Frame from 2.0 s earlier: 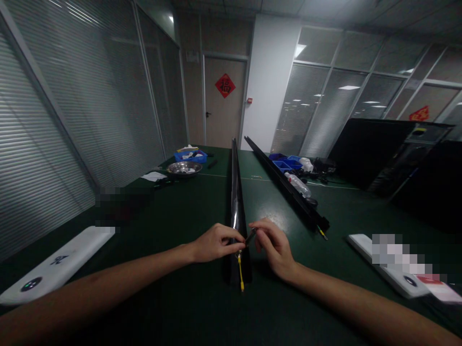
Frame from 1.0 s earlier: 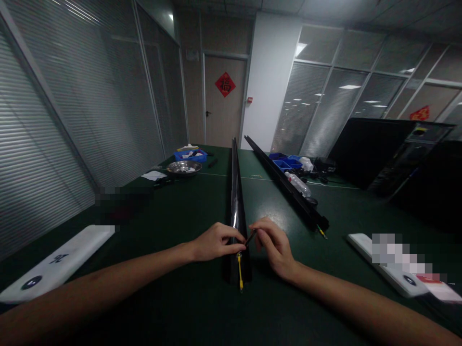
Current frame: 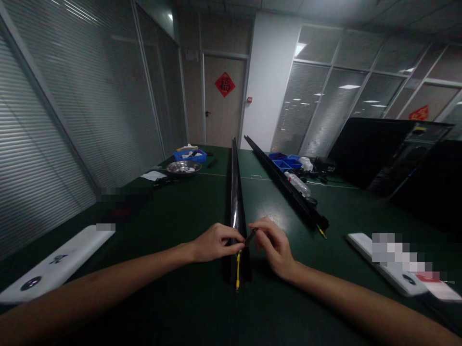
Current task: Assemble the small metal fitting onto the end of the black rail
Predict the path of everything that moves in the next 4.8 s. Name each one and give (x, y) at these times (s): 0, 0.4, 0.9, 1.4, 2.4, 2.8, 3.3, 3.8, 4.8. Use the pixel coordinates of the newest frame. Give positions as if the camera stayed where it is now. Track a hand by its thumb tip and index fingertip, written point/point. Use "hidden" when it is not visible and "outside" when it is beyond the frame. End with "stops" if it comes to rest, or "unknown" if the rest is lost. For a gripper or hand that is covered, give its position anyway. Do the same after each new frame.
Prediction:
right hand: (259, 233)/(250, 230) (261, 232)/(252, 233) (261, 231)/(252, 231) (260, 233)/(251, 230) (255, 232)/(246, 228) (251, 235)/(247, 230) (248, 234)/(244, 243) stops

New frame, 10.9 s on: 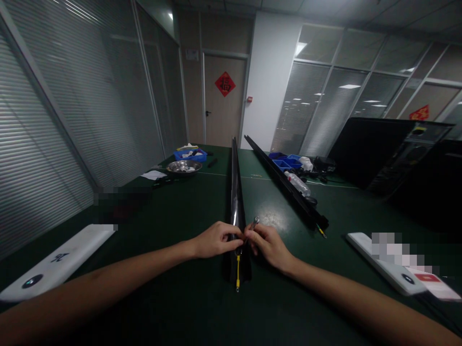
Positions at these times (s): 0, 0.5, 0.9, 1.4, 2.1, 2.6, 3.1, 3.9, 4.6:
right hand: (246, 231)/(245, 240) (248, 231)/(250, 245) (247, 230)/(248, 243) (246, 233)/(244, 240) (244, 240)/(247, 245) (245, 235)/(248, 243) (247, 232)/(245, 241) (244, 235)/(238, 234) (243, 234)/(244, 240)

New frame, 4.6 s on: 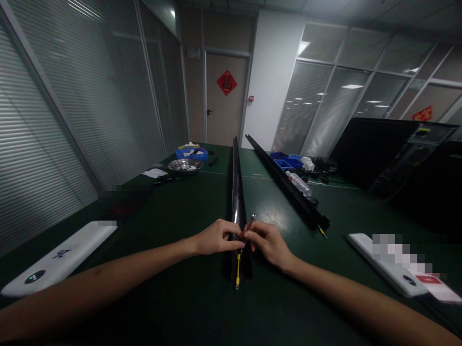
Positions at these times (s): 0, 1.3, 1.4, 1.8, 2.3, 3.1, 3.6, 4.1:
small metal wrench: (250, 223) (255, 228) (255, 228) (256, 230) (257, 231) (256, 229) (253, 233) (253, 233)
left hand: (245, 247)/(245, 246) (244, 245)/(239, 254) (244, 246)/(241, 254) (245, 246)/(240, 255) (245, 247)/(241, 254) (245, 247)/(242, 252) stops
right hand: (244, 233)/(245, 239) (244, 235)/(250, 243) (244, 236)/(251, 244) (246, 238)/(252, 247) (245, 237)/(254, 247) (251, 231)/(248, 241) stops

